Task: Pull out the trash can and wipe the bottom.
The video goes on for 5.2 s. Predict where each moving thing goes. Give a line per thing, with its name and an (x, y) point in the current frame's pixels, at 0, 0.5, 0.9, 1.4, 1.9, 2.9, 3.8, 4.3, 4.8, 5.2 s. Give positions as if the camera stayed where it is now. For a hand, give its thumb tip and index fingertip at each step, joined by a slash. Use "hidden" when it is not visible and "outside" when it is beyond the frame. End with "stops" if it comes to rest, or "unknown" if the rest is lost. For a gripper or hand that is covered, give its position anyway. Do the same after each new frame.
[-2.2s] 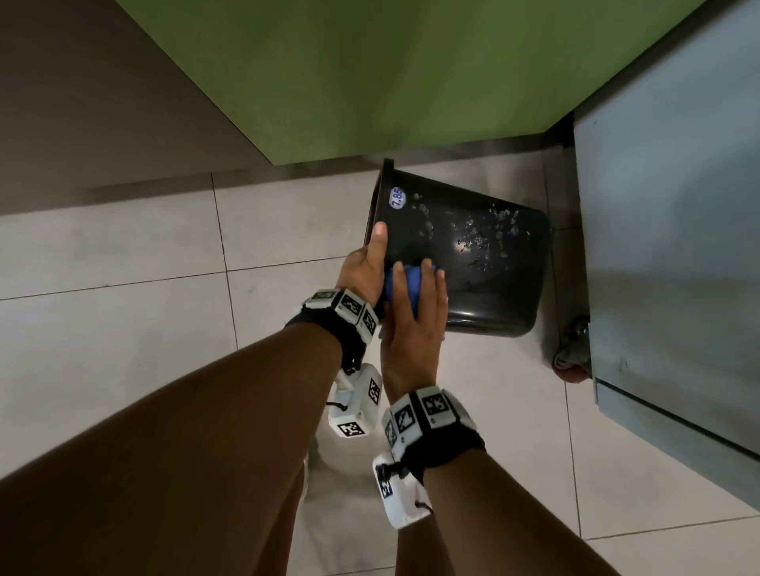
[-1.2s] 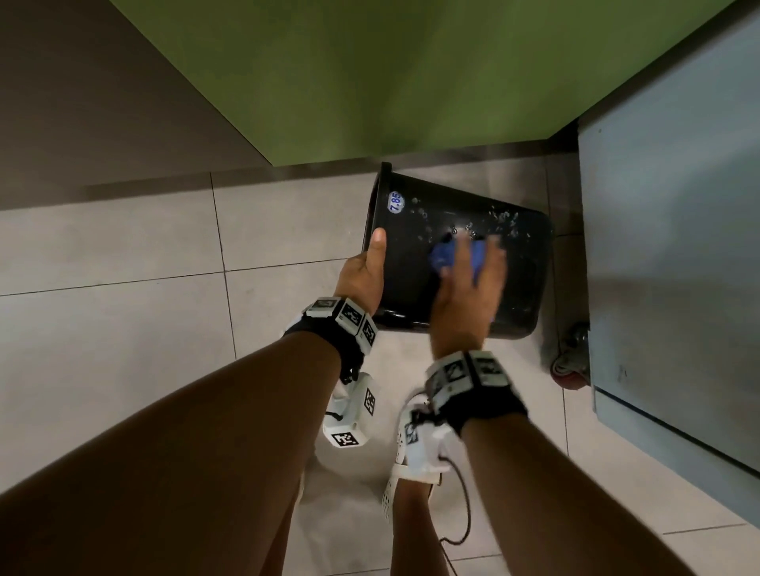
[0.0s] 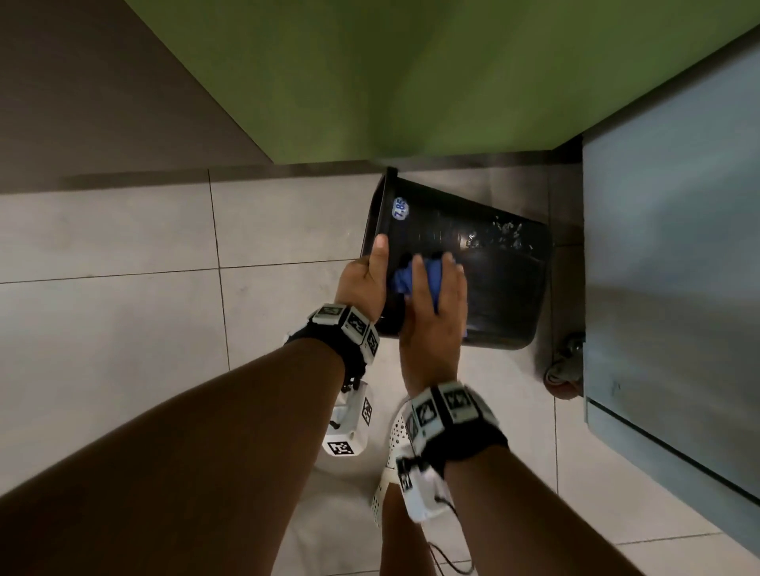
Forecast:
black plastic trash can: (460, 260) (474, 262) (481, 264) (467, 265) (488, 265) (460, 271) (469, 272) (464, 271) (446, 300) (494, 284)
blue cloth: (422, 279) (428, 226) (428, 226) (556, 293) (439, 210) (555, 245) (462, 310) (555, 266) (537, 281) (448, 237)
left hand: (380, 237)/(401, 266) (388, 226)/(405, 246) (383, 181)/(403, 225) (380, 180)/(397, 212) (379, 179)/(396, 210) (386, 183)/(402, 212) (383, 186)/(395, 218) (383, 186)/(399, 218) (390, 192)/(375, 197) (404, 199)/(401, 227)
right hand: (395, 302)/(417, 259) (402, 238)/(423, 200) (410, 237)/(421, 207) (558, 292)/(583, 275) (423, 215)/(434, 190) (544, 242)/(572, 219) (448, 317)/(462, 284) (543, 270)/(578, 250) (521, 291)/(556, 262) (414, 253)/(432, 212)

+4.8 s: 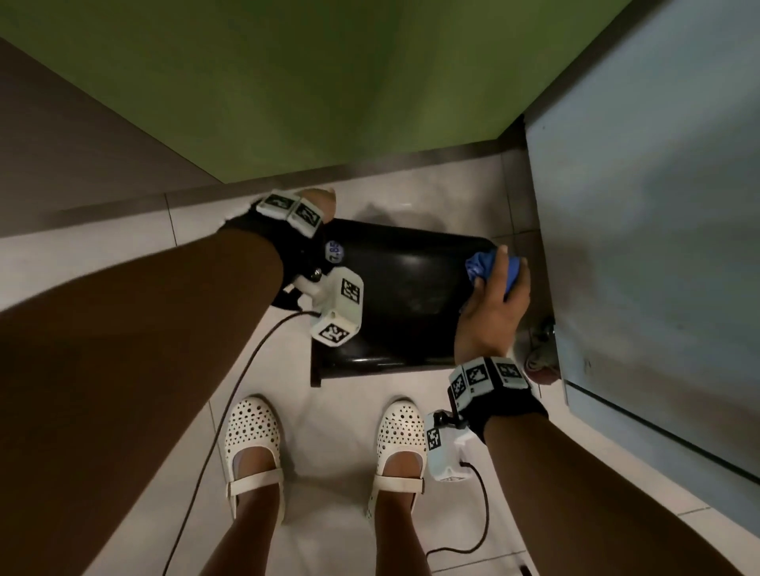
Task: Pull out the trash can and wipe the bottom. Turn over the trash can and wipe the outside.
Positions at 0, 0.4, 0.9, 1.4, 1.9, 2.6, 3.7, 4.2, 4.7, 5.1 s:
black plastic trash can: (404, 297) (447, 276) (412, 283) (408, 289) (404, 281) (412, 278) (394, 300) (383, 299) (373, 308) (401, 295)
blue cloth: (490, 268) (386, 233) (496, 257) (480, 271) (532, 270) (545, 278) (474, 252) (394, 217) (381, 217) (472, 226)
left hand: (332, 197)/(322, 204) (344, 202)/(350, 230) (337, 226)/(351, 254) (339, 237)/(348, 261) (305, 225)/(322, 252) (296, 286)/(295, 276) (296, 234)/(314, 225) (336, 217)/(352, 218) (345, 221)/(360, 216) (344, 223)/(357, 219)
right hand: (477, 280)/(507, 248) (354, 253)/(368, 211) (480, 264)/(498, 232) (470, 281)/(481, 250) (557, 261)/(547, 258) (546, 274)/(511, 274) (469, 252)/(492, 215) (390, 237)/(389, 192) (366, 231)/(376, 186) (454, 237)/(491, 196)

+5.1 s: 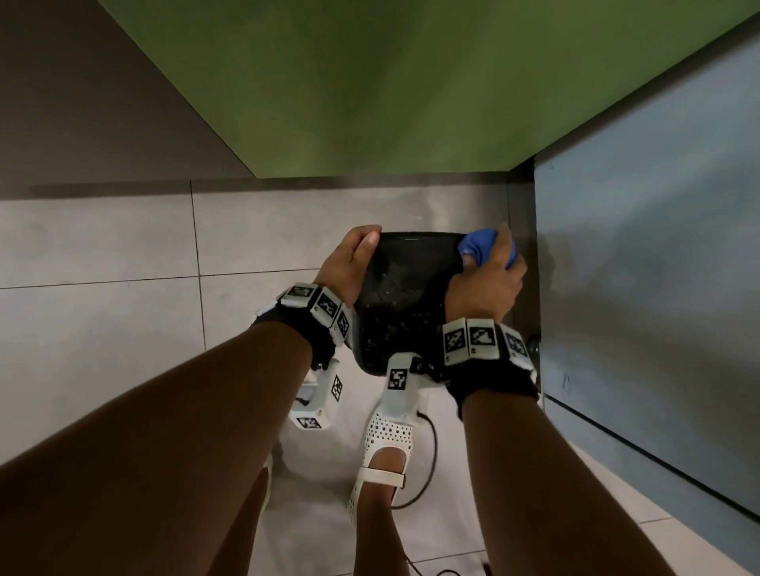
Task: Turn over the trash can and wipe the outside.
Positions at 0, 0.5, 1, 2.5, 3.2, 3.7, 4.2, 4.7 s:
black plastic trash can: (416, 302) (422, 307) (432, 303) (438, 300) (412, 292) (411, 290) (410, 288) (418, 271)
blue cloth: (484, 247) (433, 224) (480, 259) (511, 290) (447, 220) (473, 296) (470, 263) (478, 227)
left hand: (373, 231)/(383, 228) (400, 236)/(399, 227) (399, 236)/(398, 224) (397, 236)/(400, 214) (412, 213)/(403, 205) (413, 214)/(405, 212) (412, 211)/(406, 210) (361, 232)/(355, 235)
right hand: (468, 255)/(504, 224) (422, 235)/(437, 188) (472, 255)/(487, 232) (505, 285)/(535, 275) (439, 221)/(452, 181) (464, 294)/(491, 271) (461, 262)/(490, 237) (476, 233)/(485, 202)

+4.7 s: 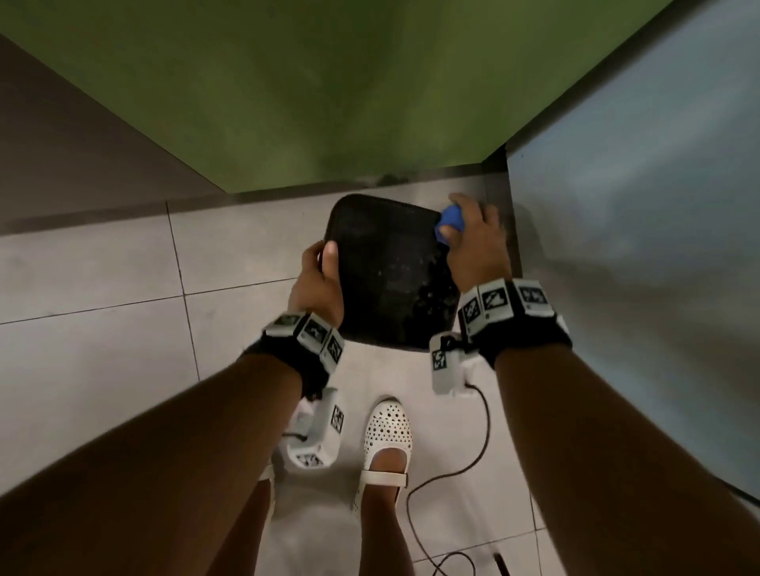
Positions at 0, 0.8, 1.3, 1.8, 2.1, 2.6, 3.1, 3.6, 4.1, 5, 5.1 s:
black plastic trash can: (394, 273) (395, 277) (383, 278) (396, 276) (387, 275) (382, 280) (383, 277) (380, 278) (397, 264) (375, 276) (360, 285)
blue cloth: (450, 223) (421, 209) (411, 201) (437, 306) (430, 227) (406, 241) (417, 240) (412, 256) (373, 290) (395, 214) (381, 200)
left hand: (332, 240)/(329, 242) (366, 197)/(365, 201) (369, 200)/(368, 199) (362, 196)/(367, 199) (361, 196)/(367, 199) (356, 196)/(369, 199) (354, 195)/(369, 198) (354, 196)/(369, 199) (354, 196)/(368, 199) (337, 188)/(364, 201) (335, 189)/(364, 202)
right hand: (448, 230)/(455, 197) (403, 217)/(419, 179) (393, 207)/(406, 179) (417, 331)/(416, 295) (411, 236)/(412, 209) (372, 257)/(364, 231) (396, 249)/(396, 208) (382, 267)/(386, 233) (358, 309)/(352, 279) (391, 213)/(405, 186) (363, 206)/(376, 175)

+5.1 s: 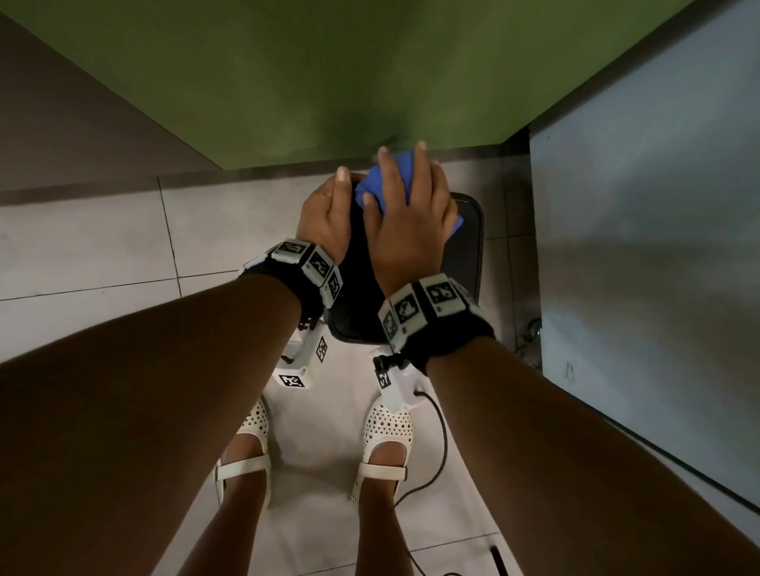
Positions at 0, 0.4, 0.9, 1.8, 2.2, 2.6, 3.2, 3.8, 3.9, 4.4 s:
black plastic trash can: (366, 276) (399, 265) (399, 265) (413, 269) (405, 266) (420, 268) (416, 260) (419, 256) (419, 255) (425, 250)
blue cloth: (392, 183) (475, 201) (478, 224) (464, 214) (441, 198) (508, 256) (465, 175) (427, 311) (415, 309) (398, 289)
left hand: (341, 169)/(373, 184) (338, 166)/(371, 182) (340, 165)/(372, 183) (375, 191)/(374, 179) (377, 191)/(381, 169) (374, 192)/(374, 165) (405, 186)/(398, 168) (404, 183)/(405, 183) (402, 184)/(404, 181) (402, 185)/(406, 178)
right hand: (372, 188)/(388, 153) (463, 213)/(483, 180) (462, 229)/(499, 204) (453, 219)/(469, 185) (422, 199)/(433, 169) (493, 249)/(527, 244) (453, 179)/(464, 138) (405, 335)/(394, 295) (394, 338)/(377, 296) (377, 321)/(366, 274)

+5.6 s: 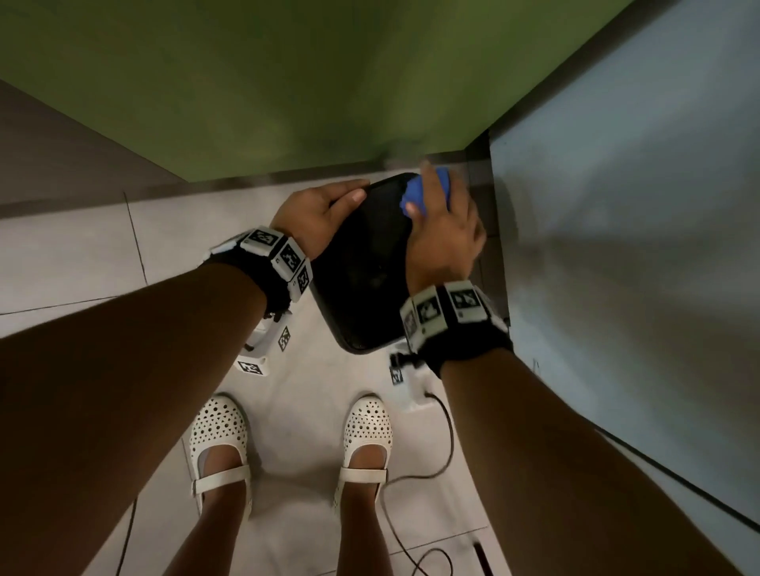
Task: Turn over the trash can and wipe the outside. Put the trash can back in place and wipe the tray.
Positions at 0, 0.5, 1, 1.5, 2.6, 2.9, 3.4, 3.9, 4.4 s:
black plastic trash can: (382, 261) (378, 260) (367, 264) (386, 260) (382, 273) (381, 277) (385, 290) (378, 272) (366, 333)
blue cloth: (424, 192) (444, 218) (365, 184) (459, 212) (462, 291) (463, 311) (462, 351) hidden hidden
left hand: (358, 192)/(365, 183) (315, 222)/(311, 210) (333, 182)/(351, 178) (330, 183)/(334, 168) unknown
right hand: (411, 202)/(430, 161) (437, 222)/(444, 195) (359, 194)/(352, 152) (452, 203)/(465, 191) unknown

